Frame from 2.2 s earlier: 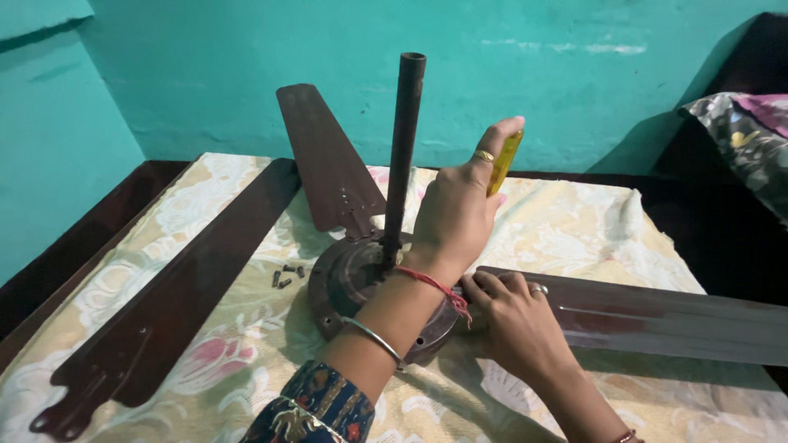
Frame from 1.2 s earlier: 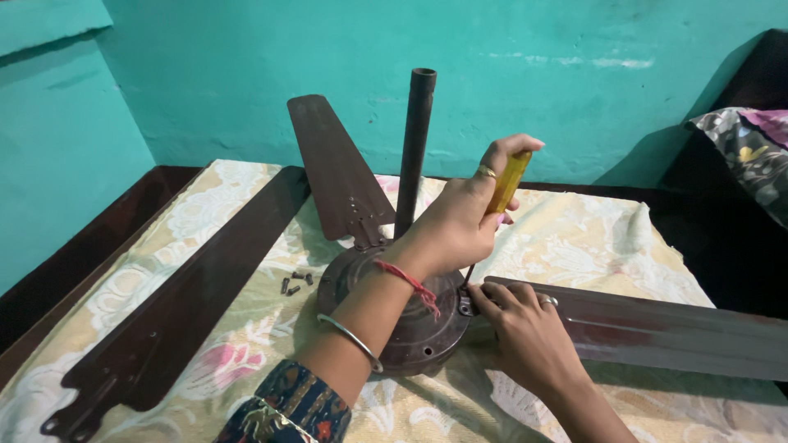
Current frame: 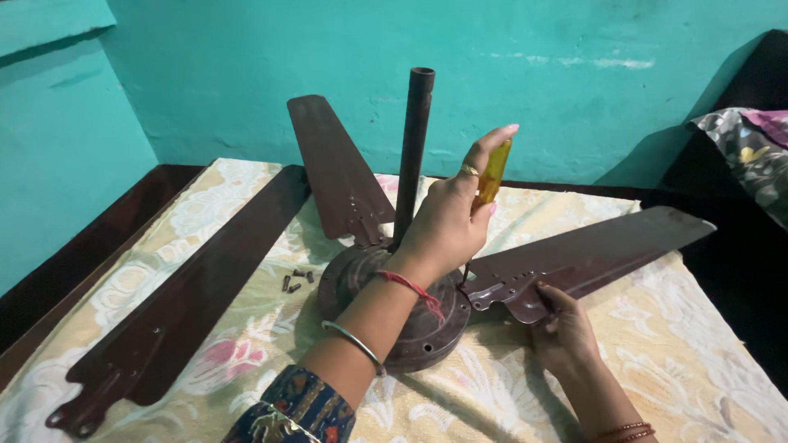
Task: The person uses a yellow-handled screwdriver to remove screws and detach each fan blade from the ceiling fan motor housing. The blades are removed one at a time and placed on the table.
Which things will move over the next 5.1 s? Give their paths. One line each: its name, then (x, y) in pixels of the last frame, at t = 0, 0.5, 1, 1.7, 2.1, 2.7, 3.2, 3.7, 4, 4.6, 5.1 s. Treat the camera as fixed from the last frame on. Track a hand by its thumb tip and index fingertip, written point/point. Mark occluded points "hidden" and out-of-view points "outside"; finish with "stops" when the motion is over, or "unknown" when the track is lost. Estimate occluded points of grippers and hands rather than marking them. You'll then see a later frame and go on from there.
yellow-handled screwdriver: (488, 190) (502, 199) (487, 188) (499, 180) (497, 189) (488, 183) (492, 191) (493, 184) (498, 181) (496, 175) (488, 184)
brown fan blade: (589, 258) (595, 263) (600, 262) (603, 261) (603, 260) (606, 264) (608, 265) (611, 262) (612, 262) (621, 260) (623, 258)
left hand: (495, 204)/(504, 123) (511, 203)/(513, 131) (501, 190)/(503, 124) (512, 185)/(510, 120) (510, 188)/(511, 123) (499, 192)/(496, 119) (511, 196)/(502, 131) (507, 196)/(502, 125) (507, 199)/(505, 124) (503, 202)/(501, 127) (500, 193)/(491, 123)
right hand: (544, 289)/(537, 287) (539, 289)/(530, 286) (540, 287)/(539, 277) (536, 286)/(536, 278) (537, 285)/(538, 276) (540, 288)/(540, 277) (542, 287)/(544, 277) (543, 287)/(546, 278) (541, 289)/(540, 282) (544, 288)/(549, 281) (547, 285)/(551, 276)

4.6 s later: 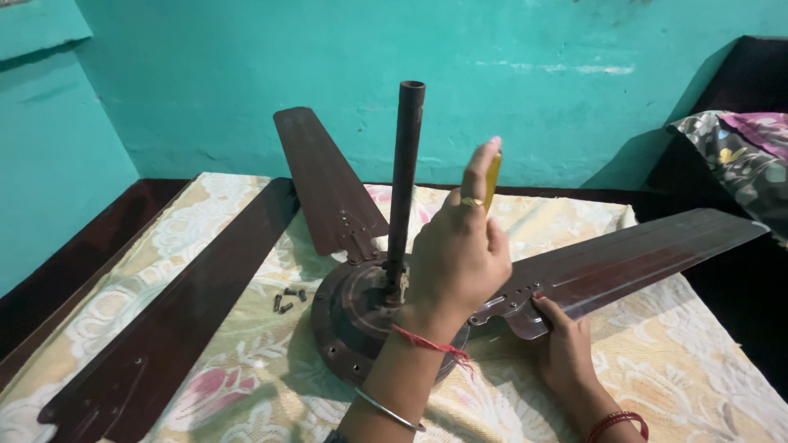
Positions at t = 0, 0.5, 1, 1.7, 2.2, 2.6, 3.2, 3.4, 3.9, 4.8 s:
yellow-handled screwdriver: (490, 191) (483, 201) (468, 177) (489, 279) (487, 270) (485, 252) (268, 228) (267, 271) (273, 271) (286, 271)
brown fan blade: (616, 267) (618, 265) (617, 265) (613, 263) (624, 262) (622, 263) (630, 206) (620, 163) (297, 158) (168, 311)
left hand: (498, 218)/(493, 142) (495, 209)/(484, 138) (480, 191)/(463, 165) (462, 294)/(466, 286) (468, 286)/(465, 286) (459, 268)/(462, 271) (279, 243)/(265, 243) (268, 293)/(257, 283) (280, 295)/(273, 281) (285, 283)/(277, 280)
right hand: (540, 299)/(545, 290) (543, 295)/(547, 286) (541, 298)/(549, 289) (540, 297)/(546, 291) (540, 296)/(545, 292) (542, 298)/(555, 294) (559, 286)/(562, 257) (558, 277)/(566, 248) (226, 270)/(289, 184) (146, 363)/(143, 307)

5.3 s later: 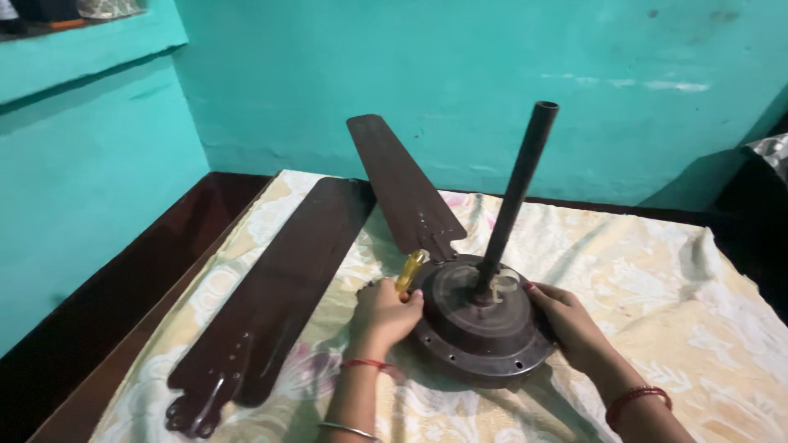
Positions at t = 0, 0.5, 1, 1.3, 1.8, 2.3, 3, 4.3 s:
yellow-handled screwdriver: (408, 276) (399, 275) (390, 272) (387, 244) (569, 208) (593, 226) (576, 227) (592, 240)
brown fan blade: (403, 187) (476, 192) (683, 273) (707, 288) (731, 314) (738, 364) (717, 361) (735, 363)
fan motor housing with downrod: (481, 317) (475, 322) (481, 320) (495, 310) stops
left hand: (417, 294)/(402, 304) (417, 285)/(391, 292) (406, 279)/(388, 281) (401, 252)/(388, 239) (573, 231)/(559, 203) (602, 239)/(605, 160) (595, 239)/(589, 167) (601, 245)/(603, 180)
right hand: (532, 285)/(519, 286) (540, 324)/(522, 328) (502, 367)/(490, 390) (569, 334)/(545, 352) (607, 325)/(586, 324) (576, 365)/(573, 340) (592, 352)/(579, 348) (613, 344)/(599, 337)

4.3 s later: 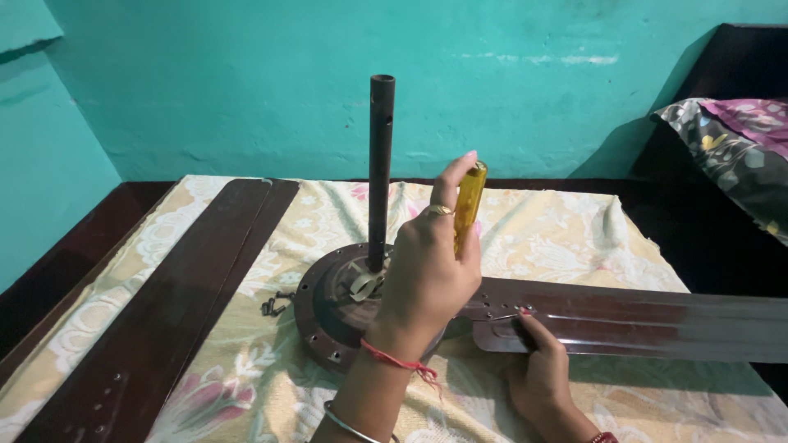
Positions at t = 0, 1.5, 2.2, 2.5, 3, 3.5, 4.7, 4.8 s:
yellow-handled screwdriver: (465, 219) (477, 204) (463, 207) (469, 206) (471, 201) (477, 203) (468, 199) (469, 206)
left hand: (478, 223)/(465, 152) (489, 221)/(480, 149) (474, 218)/(466, 142) (481, 219)/(472, 145) (473, 224)/(467, 140) (490, 221)/(478, 137) (481, 212)/(466, 131) (483, 214)/(477, 139)
right hand: (527, 316)/(514, 311) (524, 333)/(515, 321) (522, 329)/(517, 321) (522, 317)/(518, 319) (522, 318)/(517, 318) (524, 329)/(520, 320) (525, 321)/(517, 319) (525, 320)/(516, 319)

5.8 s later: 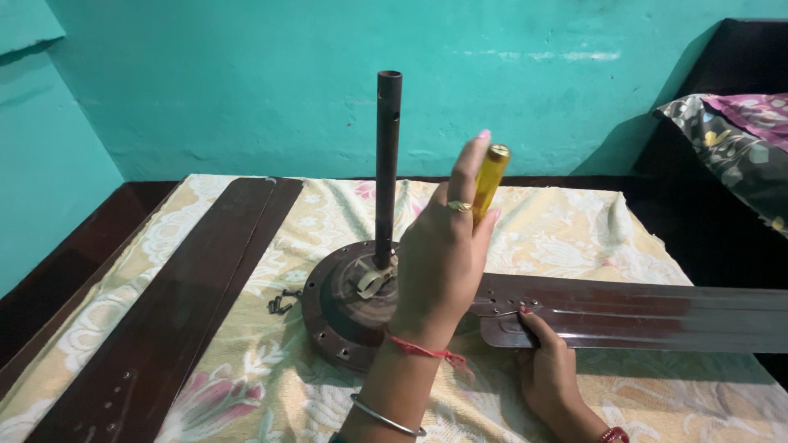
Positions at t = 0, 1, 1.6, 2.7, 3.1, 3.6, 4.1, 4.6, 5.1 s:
yellow-handled screwdriver: (485, 194) (477, 290) (303, 262) (476, 200) (469, 195) (464, 192) (492, 192) (474, 192) (472, 189)
brown fan blade: (632, 315) (634, 314) (610, 314) (629, 316) (628, 313) (626, 316) (628, 319) (625, 308) (625, 309)
left hand: (499, 204)/(482, 127) (458, 305)/(451, 295) (315, 290)/(300, 285) (485, 211)/(470, 137) (472, 207)/(467, 131) (471, 205)/(465, 126) (499, 210)/(507, 126) (490, 208)/(486, 134) (487, 195)/(489, 127)
right hand: (528, 314)/(520, 312) (523, 313)/(511, 314) (533, 316)/(521, 311) (525, 322)/(519, 307) (524, 320)/(520, 310) (523, 330)/(522, 313) (536, 319)/(526, 312) stops

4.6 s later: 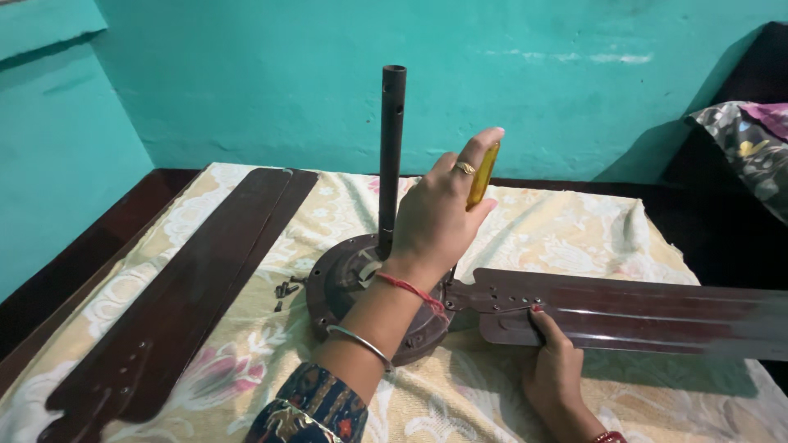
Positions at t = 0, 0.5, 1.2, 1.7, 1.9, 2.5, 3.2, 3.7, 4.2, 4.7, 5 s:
yellow-handled screwdriver: (479, 186) (478, 182) (485, 186) (491, 173) (491, 179) (488, 182) (493, 164) (495, 173) (491, 170) (496, 179) (495, 180)
left hand: (495, 202)/(493, 128) (492, 189)/(497, 122) (499, 196)/(502, 126) (502, 183)/(506, 121) (500, 188)/(511, 122) (497, 187)/(506, 114) (489, 190)/(499, 114) (500, 191)/(503, 118) stops

